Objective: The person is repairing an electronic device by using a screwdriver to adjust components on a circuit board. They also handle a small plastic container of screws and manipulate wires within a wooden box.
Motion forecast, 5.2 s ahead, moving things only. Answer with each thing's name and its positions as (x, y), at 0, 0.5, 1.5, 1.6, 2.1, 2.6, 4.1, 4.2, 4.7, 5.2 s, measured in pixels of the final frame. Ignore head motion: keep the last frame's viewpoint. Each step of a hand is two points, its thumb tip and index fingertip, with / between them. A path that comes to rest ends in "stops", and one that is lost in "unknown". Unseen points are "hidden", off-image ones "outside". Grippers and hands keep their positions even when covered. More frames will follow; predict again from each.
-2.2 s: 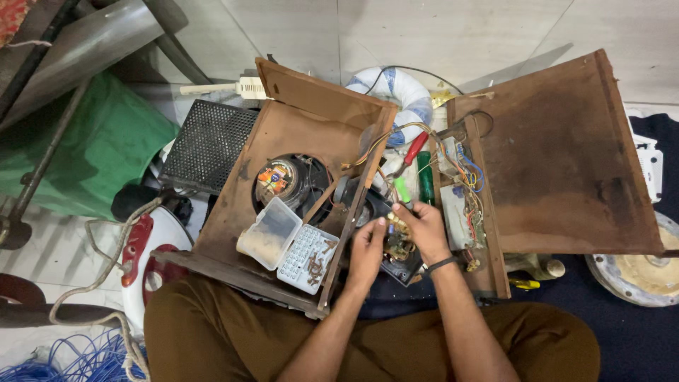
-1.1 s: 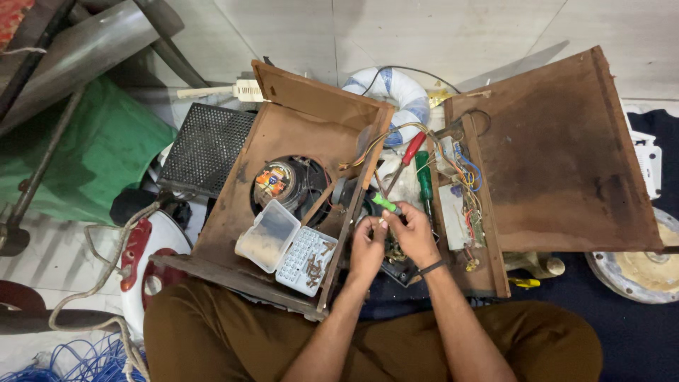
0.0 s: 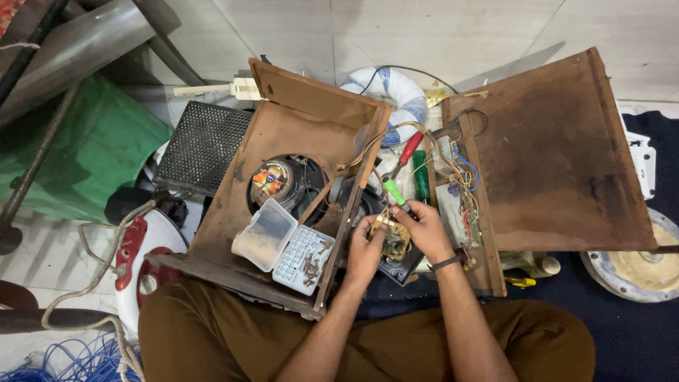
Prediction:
light green handled screwdriver: (399, 198) (392, 206) (441, 195) (459, 200) (443, 208) (447, 203) (424, 185) (408, 192) (320, 210) (309, 214)
small yellow circuit board: (394, 238) (392, 237) (396, 234) (397, 235) (399, 237) (398, 239) (376, 251) stops
left hand: (384, 226)/(386, 220) (379, 226)/(375, 216) (377, 222)/(379, 212) (376, 223)/(379, 212) (380, 224)/(380, 210) (378, 224)/(380, 212) (352, 250)/(356, 250) (346, 245)/(347, 236) (315, 241)/(315, 234) (251, 249)/(246, 230)
right hand: (395, 213)/(392, 213) (411, 213)/(402, 203) (423, 191)/(409, 193) (438, 193)/(415, 193) (398, 211)/(401, 211) (399, 213)/(404, 213) (402, 200)/(393, 223) (382, 210)/(375, 227) (319, 230)/(328, 237) (311, 237)/(310, 227)

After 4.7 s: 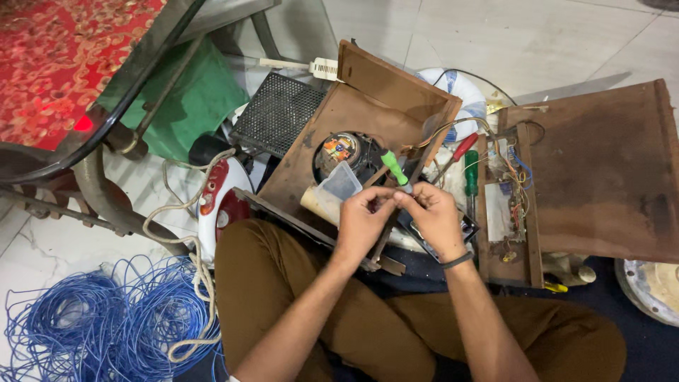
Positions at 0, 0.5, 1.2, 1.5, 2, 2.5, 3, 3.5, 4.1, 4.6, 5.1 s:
light green handled screwdriver: (400, 176) (390, 178) (375, 179) (373, 176) (364, 188) (349, 197) stops
clear plastic screw box with hinged lid: (344, 191) (357, 206) (354, 204) (351, 202) stops
left hand: (398, 198)/(397, 194) (348, 194)/(349, 175) (341, 196)/(317, 162) (332, 190)/(321, 164) (331, 183)/(323, 168) (333, 191)/(327, 169) stops
right hand: (396, 193)/(403, 201) (389, 198)/(388, 190) (380, 201)/(372, 192) (380, 199)/(371, 199) (367, 205)/(365, 199) (358, 216)/(364, 210) (357, 215)/(363, 210) (354, 217)/(360, 210) (354, 217)/(362, 209) (356, 218)/(364, 211) (354, 218)/(355, 212)

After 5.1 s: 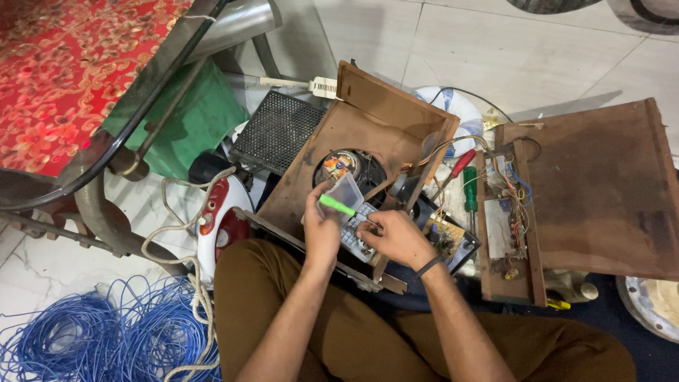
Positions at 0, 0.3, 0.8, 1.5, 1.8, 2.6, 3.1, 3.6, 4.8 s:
light green handled screwdriver: (349, 211) (350, 214) (357, 207) (368, 195) (363, 196) (372, 188) (369, 190) (377, 187) (363, 199)
clear plastic screw box with hinged lid: (350, 216) (353, 219) (348, 222) (346, 222) (345, 223) (351, 224) (350, 226) (354, 231) (355, 236)
left hand: (335, 207)/(330, 183) (331, 206)/(335, 194) (325, 207)/(321, 201) (322, 219)/(314, 202) (316, 217)/(314, 199) (324, 218)/(334, 192) (336, 197)/(335, 179) (331, 202)/(330, 184) (340, 208)/(343, 195)
right hand: (359, 235)/(360, 228) (360, 237)/(361, 231) (363, 229)/(364, 226) (371, 215)/(367, 211) (367, 217)/(366, 212) (375, 205)/(382, 218) (373, 209)/(376, 216) (375, 204)/(382, 223) (373, 226)/(376, 221)

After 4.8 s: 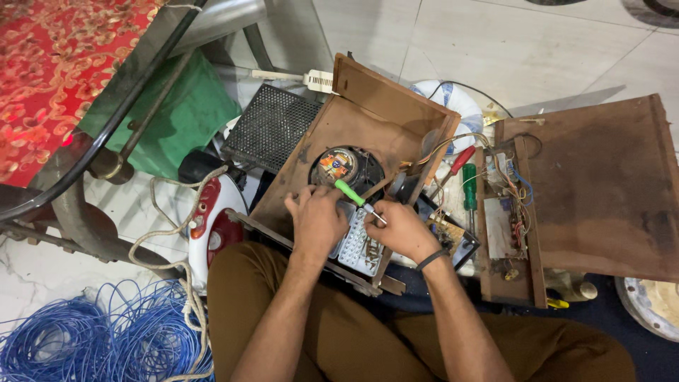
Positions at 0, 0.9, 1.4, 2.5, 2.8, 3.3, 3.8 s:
light green handled screwdriver: (360, 201) (359, 201) (398, 194) (502, 203) (515, 224) (522, 226) (520, 233)
left hand: (335, 210)/(339, 196) (331, 208)/(333, 199) (356, 213)/(361, 200) (459, 224)/(463, 220) (453, 223)/(455, 218) stops
right hand: (370, 228)/(373, 223) (367, 219)/(372, 215) (396, 218)/(394, 220) (496, 218)/(480, 219) (492, 221)/(483, 224) (496, 222)/(489, 222) (489, 227)/(487, 222)

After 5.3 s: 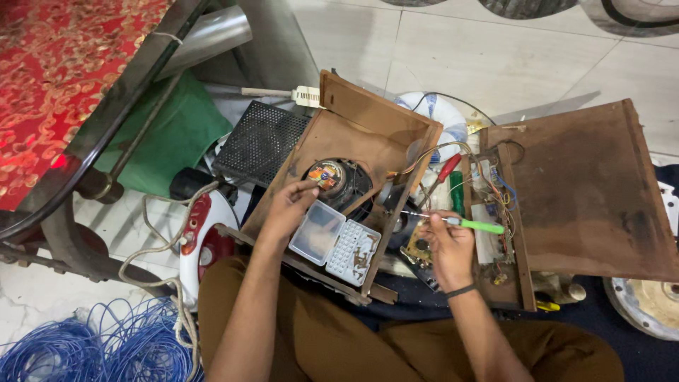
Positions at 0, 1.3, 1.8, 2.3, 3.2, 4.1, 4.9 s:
light green handled screwdriver: (466, 223) (498, 228) (496, 228) (495, 228) (494, 227) (497, 227) (487, 234)
small yellow circuit board: (420, 244) (420, 244) (420, 244) (420, 244) (420, 244) (420, 244) (441, 241)
left hand: (316, 193)/(318, 184) (313, 187)/(319, 184) (312, 179)/(328, 190) (310, 178)/(310, 174) (372, 225)/(376, 212) (440, 265)/(452, 246) (430, 233)/(426, 224)
right hand: (436, 219)/(433, 216) (471, 219)/(468, 217) (468, 220)/(465, 218) (467, 219)/(465, 217) (467, 221)/(463, 219) (469, 219)/(467, 217) (449, 229)/(460, 225)

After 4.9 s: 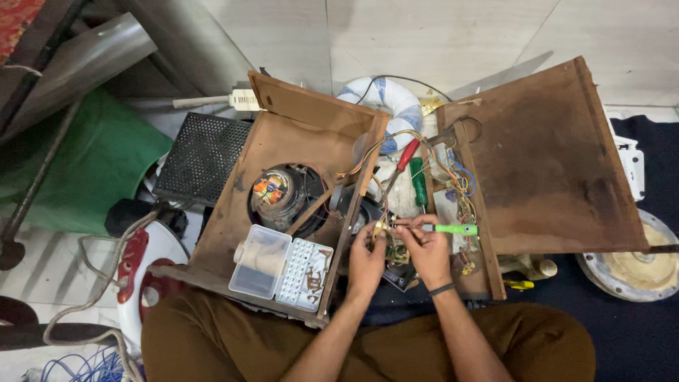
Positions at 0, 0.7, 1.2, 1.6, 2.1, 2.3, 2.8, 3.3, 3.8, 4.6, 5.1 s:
light green handled screwdriver: (440, 228) (410, 270) (403, 271) (401, 274) (399, 276) (398, 276) (433, 254) (426, 253) (421, 258) (417, 262) (411, 263)
right hand: (402, 228)/(412, 222) (386, 242)/(388, 237) (386, 246)/(382, 237) (387, 248)/(381, 238) (387, 246)/(382, 237) (388, 247)/(382, 237) (401, 230)/(404, 224) (392, 232)/(396, 224) (390, 236)/(395, 232) (390, 242)/(389, 236) (391, 241)/(387, 232)

